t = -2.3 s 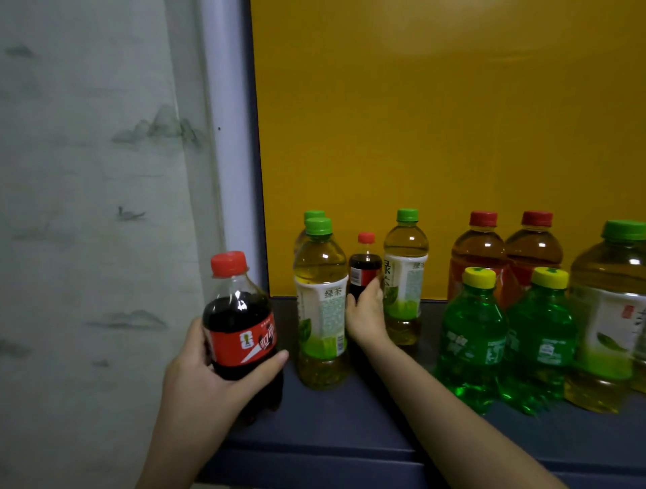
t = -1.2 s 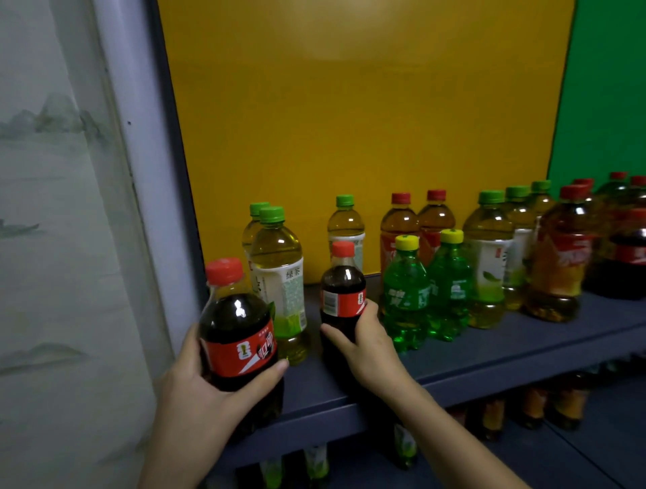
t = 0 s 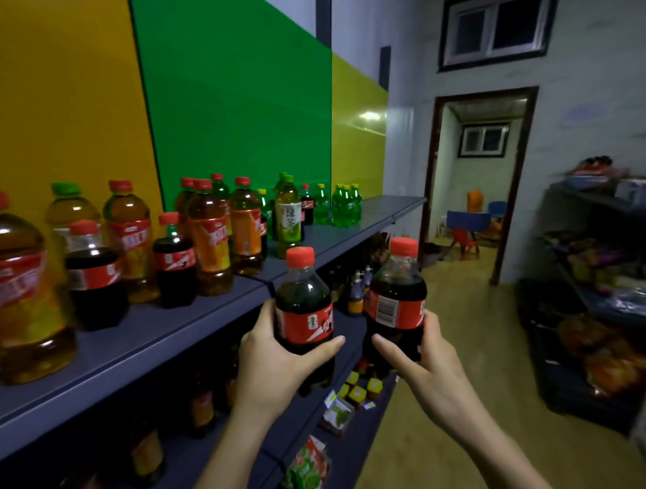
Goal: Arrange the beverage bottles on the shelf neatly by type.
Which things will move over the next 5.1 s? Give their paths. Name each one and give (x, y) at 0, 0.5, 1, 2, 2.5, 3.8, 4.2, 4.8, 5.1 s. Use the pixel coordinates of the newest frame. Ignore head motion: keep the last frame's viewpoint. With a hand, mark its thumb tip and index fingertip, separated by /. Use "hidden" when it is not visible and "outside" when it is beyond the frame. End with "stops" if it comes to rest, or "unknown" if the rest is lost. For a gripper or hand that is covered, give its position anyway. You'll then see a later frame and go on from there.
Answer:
small cola bottle with red cap: (304, 318) (338, 236) (325, 218) (307, 219) stops
small cola bottle with red cap: (397, 305) (382, 228) (350, 210) (336, 200) (336, 200) (336, 200) hidden hidden hidden
green tea bottle with green cap: (289, 217) (289, 217) (289, 217) (289, 217) (288, 216) (319, 204) (320, 250) outside hidden
green tea bottle with green cap: hidden (287, 192) (287, 192) (287, 192) (288, 198) (329, 175) (317, 213) (212, 314) outside
left hand: (347, 347)/(307, 298) (359, 246)/(336, 229) (341, 224)/(319, 215) (326, 208)/(312, 203) (298, 218)/(279, 208) (324, 210)/(307, 198) (325, 251)/(300, 246) (216, 441)/outside unknown
right hand: (377, 340)/(391, 304) (373, 243)/(379, 230) (343, 223)/(346, 213) (321, 184)/(317, 174) (285, 198)/(278, 184) (326, 168)/(311, 150) (321, 205)/(282, 180) (199, 313)/(141, 253) outside

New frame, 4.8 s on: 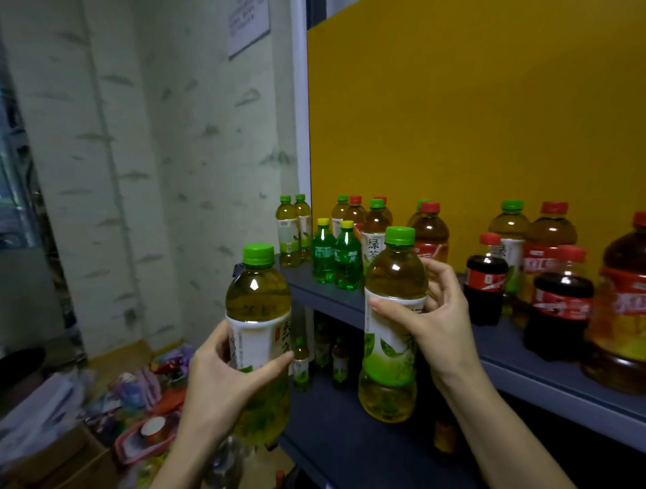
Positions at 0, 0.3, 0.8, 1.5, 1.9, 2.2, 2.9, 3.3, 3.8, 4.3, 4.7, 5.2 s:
green tea bottle with green cap: (258, 343) (229, 303) (222, 241) (260, 229) (273, 230) (271, 228) (271, 228) (271, 228) hidden hidden hidden hidden
green tea bottle with green cap: (394, 325) (318, 290) (275, 234) (283, 232) (293, 234) (292, 233) (292, 233) (292, 233) hidden hidden hidden hidden
small green soda bottle with yellow cap: (324, 251) (324, 251) (324, 251) (324, 251) (324, 251) (324, 251) (322, 249) (314, 249) (438, 311) outside hidden hidden
small green soda bottle with yellow cap: (347, 255) (347, 255) (347, 255) (347, 255) (347, 255) (347, 255) (345, 257) (338, 265) (495, 371) hidden hidden hidden
left hand: (302, 365)/(272, 321) (260, 319)/(240, 291) (240, 251)/(231, 235) (271, 234)/(270, 225) (283, 238)/(277, 228) (255, 233)/(249, 222) (325, 258)/(326, 240) (312, 256)/(329, 240) (435, 332)/(463, 302) outside unknown
right hand: (372, 310)/(403, 258) (302, 280)/(333, 244) (265, 229)/(286, 206) (276, 226)/(304, 211) (283, 246)/(308, 231) (283, 253)/(293, 237) (327, 263)/(353, 252) (316, 266)/(351, 262) (447, 361)/(523, 373) unknown

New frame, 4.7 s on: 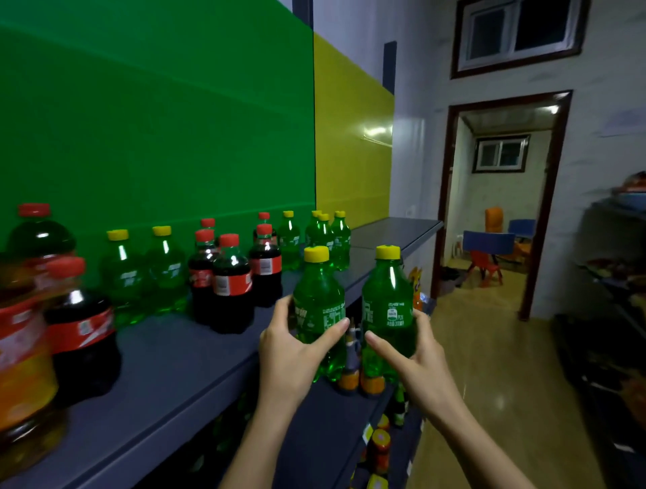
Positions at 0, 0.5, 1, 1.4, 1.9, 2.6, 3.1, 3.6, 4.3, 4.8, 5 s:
small green soda bottle with yellow cap: (319, 315) (337, 260) (329, 251) (314, 253) (307, 244) stops
small green soda bottle with yellow cap: (388, 313) (384, 255) (358, 242) (349, 240) (354, 232) stops
small green soda bottle with yellow cap: (123, 277) (123, 277) (123, 277) (123, 277) (123, 277) (123, 277) (126, 276) (121, 269) (224, 149) (331, 217) (334, 243)
small green soda bottle with yellow cap: (167, 270) (167, 270) (167, 270) (167, 270) (167, 270) (167, 270) (164, 265) (161, 258) (274, 153) (368, 209) (363, 231)
left hand: (348, 323)/(318, 296) (358, 261)/(330, 249) (353, 247)/(318, 243) (335, 252)/(307, 243) (325, 252)/(323, 255) (162, 240)/(132, 227) (144, 270)/(86, 266) (142, 265)/(88, 263) (249, 153)/(197, 137) (347, 218)/(316, 209) (348, 242)/(319, 234)
right hand: (368, 335)/(388, 302) (374, 268)/(385, 251) (353, 251)/(359, 239) (345, 252)/(348, 238) (358, 233)/(359, 226) (196, 201)/(183, 190) (166, 255)/(171, 259) (155, 260)/(153, 252) (269, 161)/(267, 145) (365, 205)/(357, 192) (362, 231)/(361, 211)

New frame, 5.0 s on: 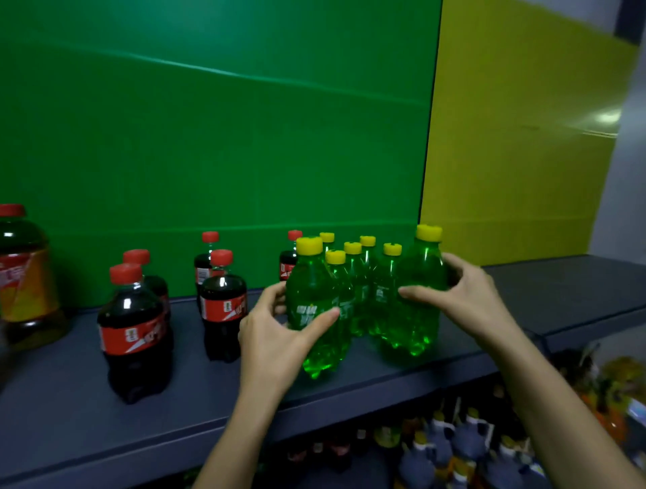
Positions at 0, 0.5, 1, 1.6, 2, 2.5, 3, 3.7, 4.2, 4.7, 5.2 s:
small green soda bottle with yellow cap: (312, 308) (327, 316) (327, 307) (326, 301) (326, 301) (326, 301) (326, 301) hidden hidden hidden hidden
small green soda bottle with yellow cap: (420, 290) (395, 307) (386, 303) (387, 303) (387, 303) (387, 303) (387, 303) hidden hidden hidden hidden
small cola bottle with red cap: (291, 262) (291, 262) (291, 262) (291, 262) (291, 262) (277, 264) (239, 263) (239, 263) (239, 263) (239, 263) hidden
iced black tea bottle with red cap: (20, 277) (20, 277) (20, 277) (20, 277) (20, 277) (20, 277) (20, 277) (20, 277) (22, 265) (29, 228) outside
left hand: (339, 313)/(303, 283) (349, 320)/(310, 295) (348, 312)/(308, 290) (189, 329)/(189, 331) (97, 301)/(95, 314) (90, 298)/(98, 320) (75, 310)/(87, 323) outside outside outside unknown
right hand: (398, 294)/(426, 252) (380, 308)/(403, 271) (374, 309)/(400, 273) (285, 298)/(272, 280) (268, 276)/(297, 256) (256, 273)/(292, 261) (258, 284)/(264, 274) outside outside/(38, 254) outside/(44, 212) outside

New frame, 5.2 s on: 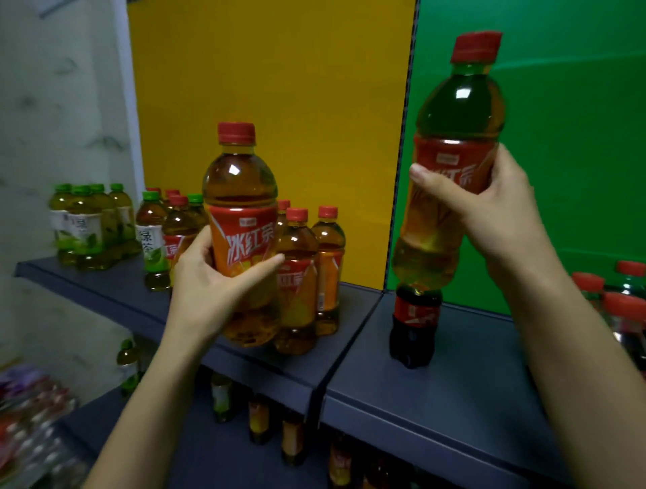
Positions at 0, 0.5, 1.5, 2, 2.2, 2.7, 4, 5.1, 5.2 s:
iced black tea bottle with red cap: (243, 234) (192, 268) (237, 262) stops
iced black tea bottle with red cap: (450, 164) (326, 272) (338, 285) stops
small cola bottle with red cap: (237, 267) (237, 267) (239, 264) (241, 264) (240, 265) (230, 269) (217, 276) (493, 405) (504, 390)
small cola bottle with red cap: (263, 285) (263, 285) (263, 285) (259, 281) (268, 282) (259, 284) (210, 287) outside outside
left hand: (290, 263)/(258, 224) (214, 282)/(205, 257) (219, 261)/(234, 251) (241, 277)/(246, 264) (242, 275)/(242, 262) (229, 279)/(223, 260) (217, 285)/(215, 264) (539, 460)/(484, 376) (550, 434)/(497, 366)
right hand: (409, 168)/(439, 146) (295, 266)/(335, 247) (224, 291)/(244, 252) (240, 293)/(278, 267) (245, 294)/(285, 274) (236, 295)/(272, 277) (191, 303)/(209, 274) outside outside

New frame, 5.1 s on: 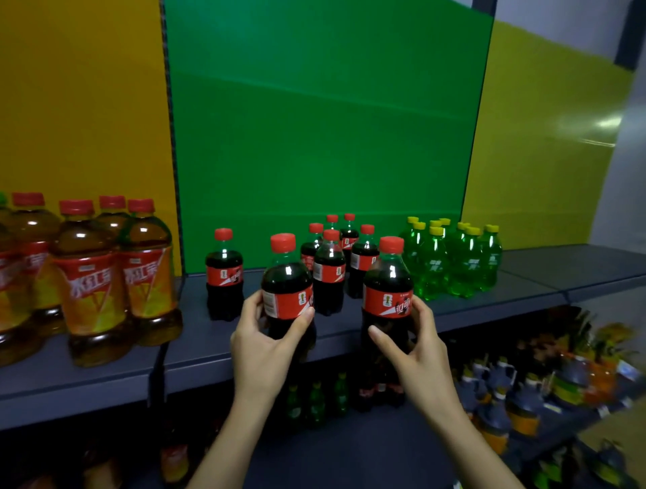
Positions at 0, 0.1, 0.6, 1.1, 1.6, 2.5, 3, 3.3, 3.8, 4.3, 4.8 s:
small cola bottle with red cap: (288, 299) (291, 293) (293, 277) (295, 276) (295, 276) hidden hidden hidden hidden hidden hidden
small cola bottle with red cap: (388, 302) (388, 294) (363, 277) (355, 273) (355, 273) hidden hidden hidden hidden hidden hidden
left hand: (311, 312)/(280, 288) (313, 302)/(285, 282) (311, 285)/(287, 271) (281, 297)/(261, 281) outside outside outside outside outside outside outside
right hand: (370, 328)/(398, 287) (373, 317)/(399, 280) (351, 294)/(370, 267) (360, 293)/(364, 276) (216, 372)/(206, 359) outside outside outside outside/(17, 225) outside outside

